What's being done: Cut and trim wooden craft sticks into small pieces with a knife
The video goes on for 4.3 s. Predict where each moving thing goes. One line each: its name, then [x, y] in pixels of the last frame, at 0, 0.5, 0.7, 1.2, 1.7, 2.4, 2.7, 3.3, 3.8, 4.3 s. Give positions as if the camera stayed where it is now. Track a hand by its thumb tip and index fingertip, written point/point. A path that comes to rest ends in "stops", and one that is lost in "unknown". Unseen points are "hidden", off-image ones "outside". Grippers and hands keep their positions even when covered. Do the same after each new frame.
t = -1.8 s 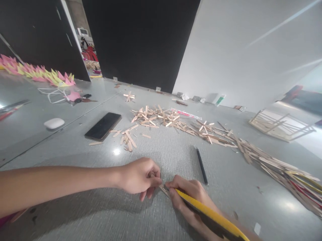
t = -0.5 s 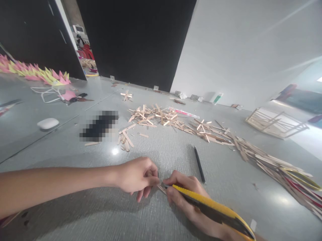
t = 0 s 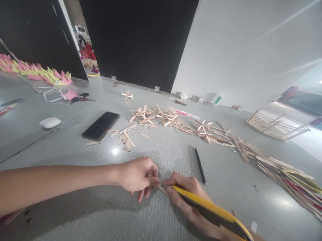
yellow utility knife: [210, 209] [210, 215] [212, 212] [209, 211] [209, 208] [209, 210] [208, 211] [209, 214] [215, 211] [194, 191]
right hand: [167, 189]/[168, 197] [168, 190]/[177, 201] [168, 190]/[178, 202] [168, 190]/[168, 197] [166, 190]/[167, 197] [166, 190]/[166, 198] [167, 192]/[168, 200] [169, 198]/[178, 204] [173, 189]/[173, 194] [200, 152]/[199, 164]

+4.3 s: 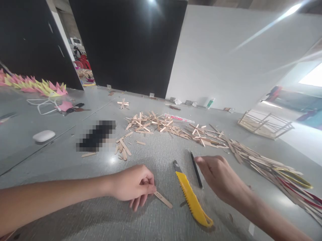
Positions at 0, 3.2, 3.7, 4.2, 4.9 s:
yellow utility knife: [191, 197] [190, 196] [184, 189] stops
right hand: [194, 156]/[195, 168] [199, 200]/[192, 194] [198, 208]/[183, 186] [204, 207]/[183, 191] [204, 208]/[184, 190]

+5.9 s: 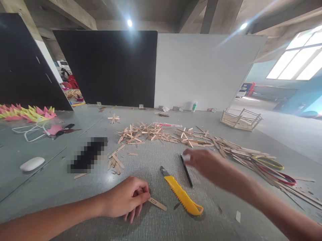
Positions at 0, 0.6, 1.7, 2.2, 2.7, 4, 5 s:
marked wooden craft stick: [157, 204] [157, 204] [157, 204] [157, 204] [157, 204] [157, 203] [161, 220]
slim gold craft knife: hidden hidden [196, 125] [184, 152] hidden [187, 182] [187, 191]
left hand: [155, 196]/[145, 204] [154, 196]/[144, 204] [154, 197]/[145, 204] [154, 197]/[144, 205] [154, 197]/[144, 204] [152, 195]/[144, 205] [145, 203]/[147, 210]
right hand: [191, 164]/[188, 160] [202, 146]/[202, 143] [207, 133]/[202, 132] [194, 152]/[194, 154] [199, 151]/[199, 152] [185, 175]/[179, 178] [184, 176]/[170, 178]

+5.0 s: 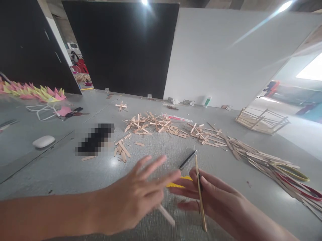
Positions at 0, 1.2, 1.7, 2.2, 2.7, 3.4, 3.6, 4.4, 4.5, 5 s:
marked wooden craft stick: [167, 215] [163, 205] [160, 195] [163, 199] [163, 198] [164, 196] stops
slim gold craft knife: [200, 191] [203, 185] [182, 199] [173, 203] [172, 203] [172, 202] [172, 203] [166, 204] [170, 202] [171, 200]
left hand: [151, 195]/[152, 202] [154, 190]/[152, 199] [155, 194]/[147, 207] [156, 194]/[147, 210] [154, 194]/[148, 210] [156, 193]/[147, 209] [155, 193]/[148, 208] [152, 195]/[146, 209] stops
right hand: [197, 174]/[180, 174] [206, 167]/[192, 169] [189, 201]/[184, 206] [191, 215]/[172, 197] [193, 212]/[172, 196] [193, 213]/[176, 200] [191, 215]/[177, 200] [187, 209]/[185, 217] [190, 206]/[183, 211] [189, 201]/[180, 206]

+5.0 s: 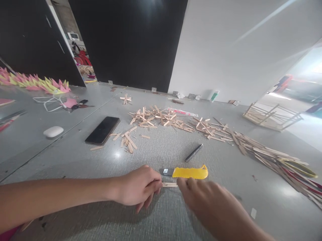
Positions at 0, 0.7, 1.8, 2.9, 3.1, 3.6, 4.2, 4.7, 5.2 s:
slim gold craft knife: [177, 190] [179, 188] [170, 191] [195, 191] [182, 187] [178, 189] stops
right hand: [196, 191]/[186, 195] [199, 192]/[184, 190] [188, 199]/[186, 209] [199, 198]/[178, 176] [200, 197]/[183, 190] [204, 200]/[181, 184] [200, 197]/[177, 181] [199, 197]/[185, 195] [196, 196]/[188, 200]

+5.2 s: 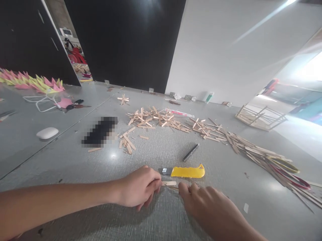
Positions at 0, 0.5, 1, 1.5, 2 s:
marked wooden craft stick: [169, 183] [169, 183] [169, 182] [166, 174] [176, 177]
left hand: [161, 186]/[155, 196] [161, 185]/[155, 196] [161, 185]/[155, 195] [159, 180]/[157, 190] [160, 185]/[165, 176]
right hand: [195, 194]/[186, 198] [194, 190]/[186, 195] [189, 194]/[186, 202] [183, 191]/[176, 189] [184, 188]/[180, 188]

